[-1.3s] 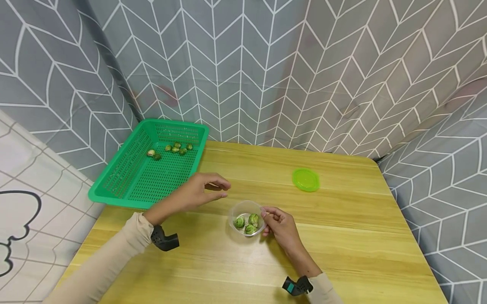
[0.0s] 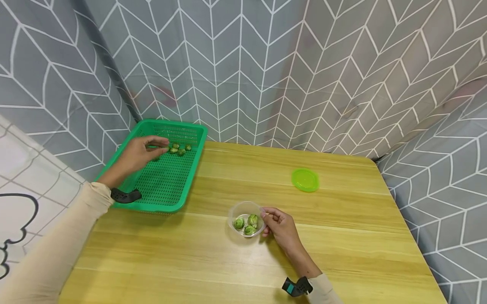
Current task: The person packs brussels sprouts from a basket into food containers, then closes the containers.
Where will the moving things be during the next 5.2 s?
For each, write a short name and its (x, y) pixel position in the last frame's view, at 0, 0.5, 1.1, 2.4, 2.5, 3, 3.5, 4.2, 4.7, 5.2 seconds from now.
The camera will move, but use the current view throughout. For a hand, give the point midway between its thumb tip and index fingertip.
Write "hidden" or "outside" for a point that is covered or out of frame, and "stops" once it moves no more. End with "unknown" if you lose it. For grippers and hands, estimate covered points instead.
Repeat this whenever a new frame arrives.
pale brussels sprout: (149, 154) (149, 154) hidden (152, 152) (153, 152) (149, 151) (154, 154) (175, 156) (199, 168) (219, 185)
left hand: (163, 146) (154, 143) (150, 147) (148, 152) (148, 152) (148, 150) (153, 152) (173, 156) (196, 168) (215, 185)

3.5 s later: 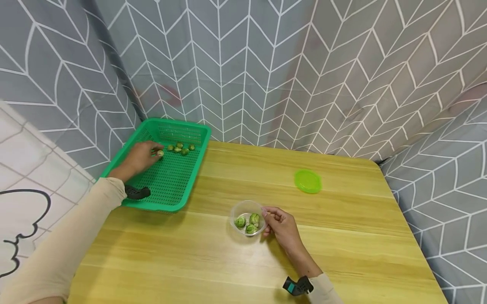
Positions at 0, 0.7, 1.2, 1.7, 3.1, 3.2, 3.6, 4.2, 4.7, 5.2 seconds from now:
pale brussels sprout: (160, 153) (180, 155) (202, 167) (221, 184) (251, 210) (252, 211) hidden hidden hidden hidden
left hand: (158, 151) (179, 155) (201, 168) (220, 185) (251, 214) (252, 216) (255, 221) stops

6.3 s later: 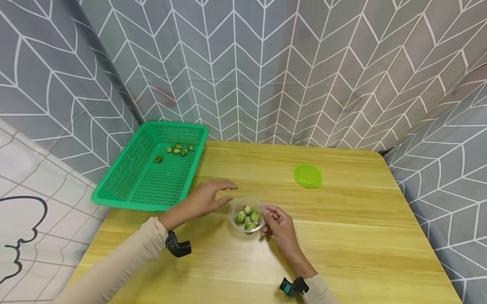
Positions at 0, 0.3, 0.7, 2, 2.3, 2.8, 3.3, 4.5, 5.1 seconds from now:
left hand: (233, 194) (222, 184) (204, 170) (161, 150) (158, 149) (158, 151) (157, 154) stops

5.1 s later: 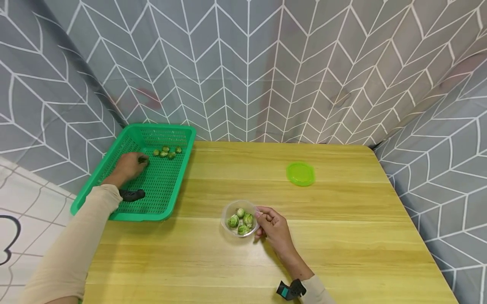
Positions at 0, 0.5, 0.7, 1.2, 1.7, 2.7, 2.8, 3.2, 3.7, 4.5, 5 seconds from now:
dark green brussels sprout: (142, 160) (145, 160) (149, 161) (159, 164) (169, 166) (199, 182) (203, 184) (221, 196) (241, 210) (248, 223) (248, 223)
left hand: (143, 160) (144, 161) (146, 161) (155, 164) (165, 167) (196, 184) (200, 186) (220, 198) (241, 213) (250, 225) (251, 226)

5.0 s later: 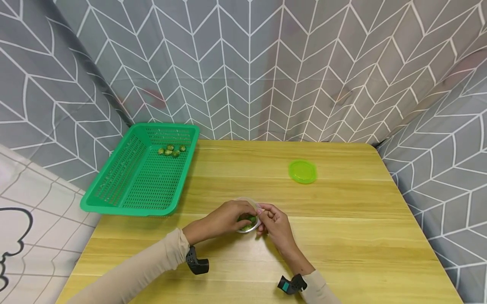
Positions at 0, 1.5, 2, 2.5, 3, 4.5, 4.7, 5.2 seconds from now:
left hand: (253, 222) (242, 208) (232, 193) (218, 178) (199, 162) (173, 150) stops

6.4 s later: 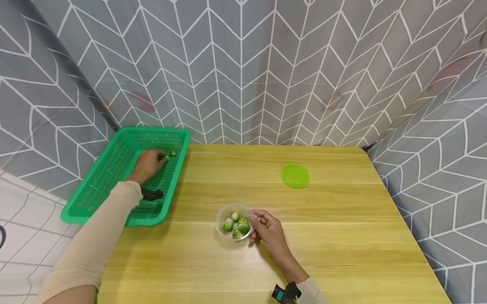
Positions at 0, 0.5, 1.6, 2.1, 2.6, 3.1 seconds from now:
light green brussels sprout: (166, 158) (163, 158) (172, 167) (183, 178) (202, 191) (223, 206)
left hand: (163, 158) (159, 157) (168, 168) (179, 178) (200, 194) (221, 209)

